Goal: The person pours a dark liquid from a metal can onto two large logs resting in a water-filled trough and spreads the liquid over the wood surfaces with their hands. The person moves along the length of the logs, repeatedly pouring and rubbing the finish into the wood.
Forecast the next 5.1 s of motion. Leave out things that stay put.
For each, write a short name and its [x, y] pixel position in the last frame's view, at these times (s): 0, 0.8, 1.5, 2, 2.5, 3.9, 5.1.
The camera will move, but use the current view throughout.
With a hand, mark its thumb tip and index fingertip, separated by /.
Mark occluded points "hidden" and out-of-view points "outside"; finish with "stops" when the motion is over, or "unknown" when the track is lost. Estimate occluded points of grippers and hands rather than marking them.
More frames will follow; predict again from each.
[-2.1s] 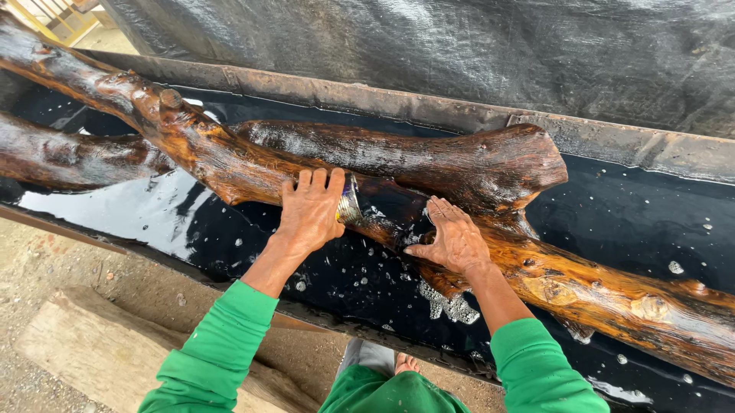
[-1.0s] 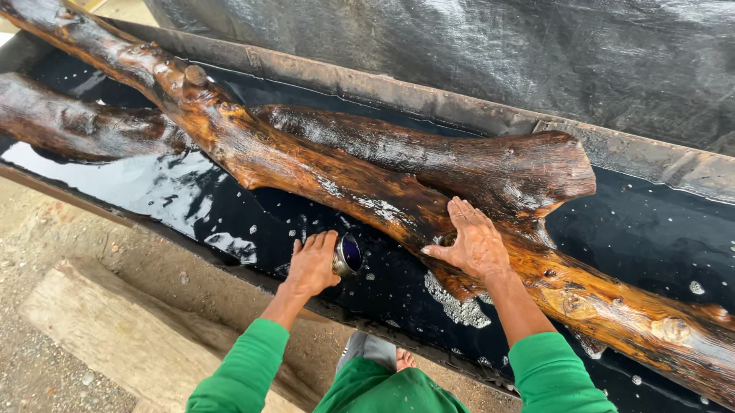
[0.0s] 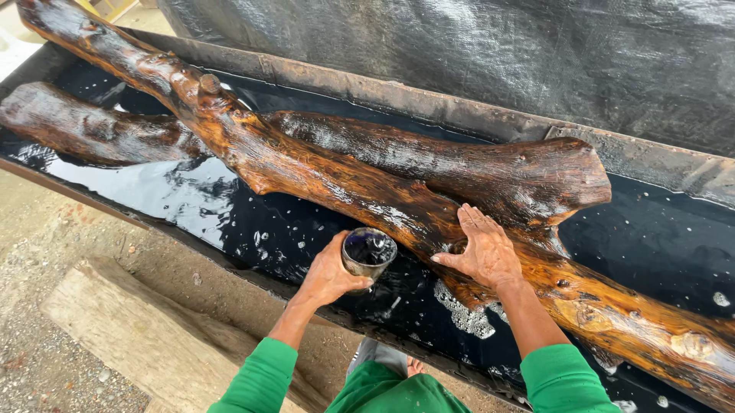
metal tin can: [366, 257] [312, 185] [338, 202] [392, 227] [369, 212] [484, 241] [367, 272]
left hand: [371, 284]/[351, 231] [319, 215]/[291, 165] [342, 231]/[320, 176] [386, 259]/[380, 198] [372, 244]/[356, 184] [480, 248]/[505, 209] [358, 294]/[369, 248]
right hand: [434, 259]/[463, 207] [431, 256]/[461, 205] [434, 255]/[461, 204] [432, 258]/[459, 204] [429, 258]/[457, 206] [514, 305]/[551, 247] [529, 312]/[573, 259]

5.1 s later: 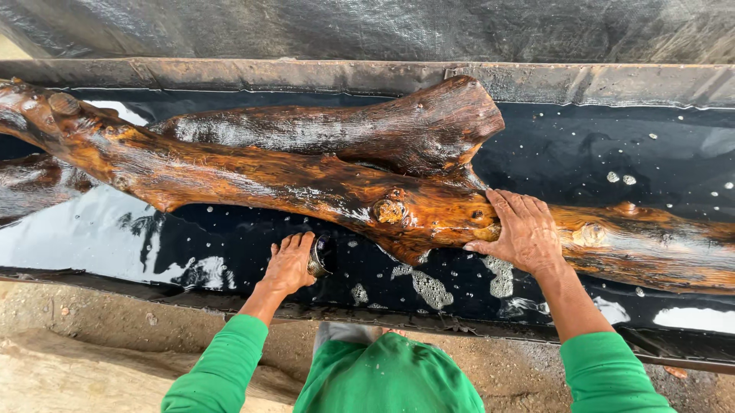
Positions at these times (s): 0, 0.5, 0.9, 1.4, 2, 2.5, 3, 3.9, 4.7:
metal tin can: [315, 258] [328, 259] [345, 264] [408, 274] [428, 253] [430, 251] [433, 250] [486, 258] [542, 249]
left hand: [311, 282]/[310, 234] [321, 288]/[315, 235] [344, 297]/[328, 239] [409, 308]/[385, 241] [442, 284]/[396, 234] [449, 285]/[396, 229] [446, 280]/[403, 225] [493, 292]/[459, 226] [547, 284]/[524, 212]
right hand: [467, 249]/[492, 189] [470, 254]/[493, 193] [478, 257]/[502, 197] [472, 257]/[501, 197] [450, 259]/[462, 194] [460, 264]/[468, 198] [459, 264]/[469, 197] [505, 263]/[524, 205] [578, 265]/[595, 227]

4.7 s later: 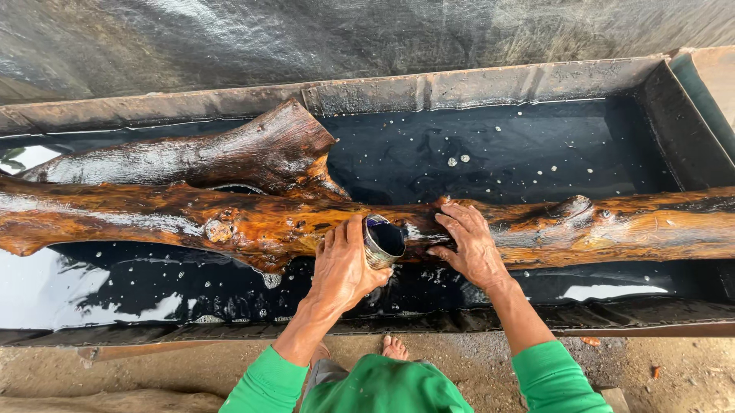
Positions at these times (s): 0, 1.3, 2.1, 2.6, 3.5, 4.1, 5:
metal tin can: [379, 243] [380, 244] [381, 244] [387, 240] [405, 235] [310, 277] [330, 299]
left hand: [388, 273]/[359, 212] [389, 276]/[362, 215] [391, 275]/[363, 215] [395, 271]/[371, 211] [398, 263]/[390, 203] [321, 314]/[286, 255] [324, 328]/[327, 271]
right hand: [431, 252]/[439, 217] [430, 252]/[439, 225] [430, 251]/[437, 214] [420, 270]/[435, 213] [413, 266]/[435, 211] [424, 270]/[445, 213] [447, 276]/[466, 215]

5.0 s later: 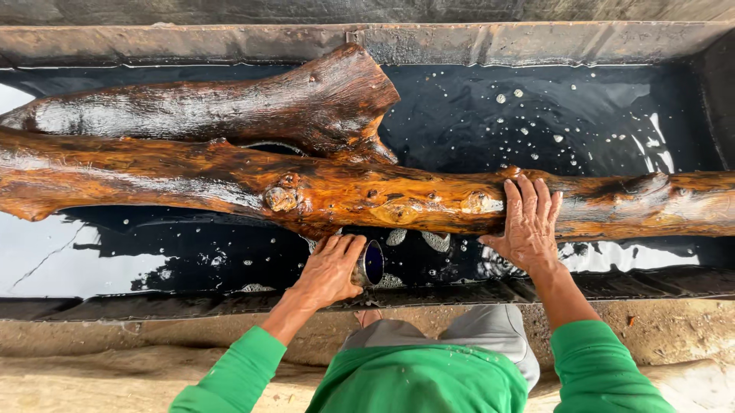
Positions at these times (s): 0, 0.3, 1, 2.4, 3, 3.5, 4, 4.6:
metal tin can: [364, 264] [372, 255] [388, 254] [404, 258] [428, 233] [433, 232] [451, 225] [487, 228]
left hand: [358, 292]/[360, 236] [367, 277]/[367, 228] [382, 276]/[386, 224] [397, 286]/[397, 228] [431, 266]/[409, 202] [436, 265]/[411, 201] [456, 259]/[430, 193] [490, 264]/[469, 193]
right hand: [481, 242]/[511, 182] [489, 239]/[509, 179] [509, 230]/[509, 177] [478, 238]/[507, 178] [465, 220]/[513, 213] [429, 242]/[471, 217] [454, 246]/[493, 214] [484, 246]/[526, 219]

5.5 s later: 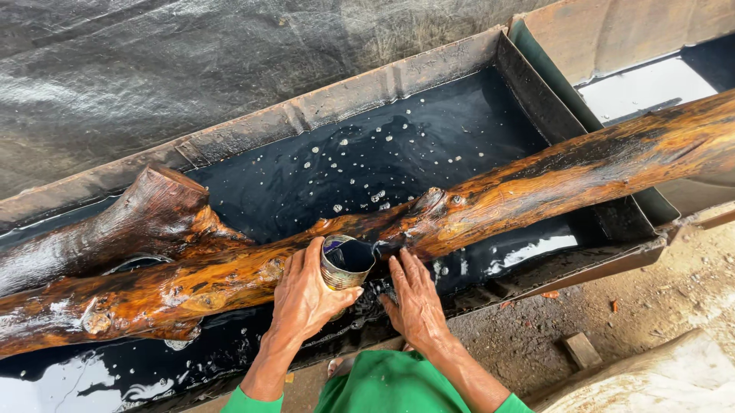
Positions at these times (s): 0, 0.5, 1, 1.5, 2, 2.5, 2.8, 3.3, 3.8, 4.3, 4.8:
metal tin can: [345, 264] [364, 261] [377, 252] [471, 217] [628, 156] [698, 113] [700, 100] [609, 166] [582, 166] [542, 177] [567, 161]
left hand: [358, 294]/[318, 234] [375, 293]/[339, 230] [389, 281]/[355, 215] [482, 253]/[452, 183] [637, 188]/[611, 114] [715, 139]/[688, 64] [714, 128]/[685, 56] [622, 195]/[591, 123] [594, 196]/[567, 124] [553, 208]/[524, 136] [583, 192]/[554, 129]
right hand: [384, 298]/[394, 256] [411, 265]/[405, 202] [421, 264]/[419, 207] [543, 213]/[576, 172] [732, 140]/[676, 140] [692, 110]/[646, 123] [677, 107]/[643, 119] [671, 147]/[631, 148] [680, 192]/[638, 157] [644, 200]/[603, 181] [669, 193]/[619, 168]

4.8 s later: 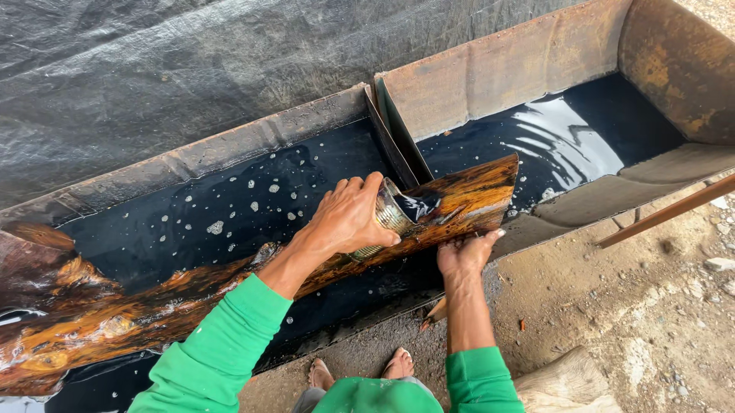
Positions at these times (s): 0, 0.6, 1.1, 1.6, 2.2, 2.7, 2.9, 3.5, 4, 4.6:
metal tin can: [384, 216] [353, 237] [370, 231] [381, 235] [228, 216] [259, 237] [267, 237] [261, 231] [264, 228] [350, 237]
left hand: [393, 244]/[376, 186] [359, 269]/[345, 208] [371, 267]/[362, 203] [366, 265]/[378, 205] [238, 247]/[211, 194] [249, 257]/[253, 222] [258, 258]/[262, 223] [263, 249]/[258, 211] [264, 258]/[251, 200] [345, 269]/[335, 203]
right hand: [505, 232]/[476, 207] [428, 238]/[418, 224] [435, 225]/[420, 210] [424, 231]/[410, 216] [437, 241]/[424, 230] [452, 265]/[426, 252] [447, 269]/[423, 256] [444, 265]/[423, 252] [430, 234]/[414, 221] [417, 232]/[404, 223]

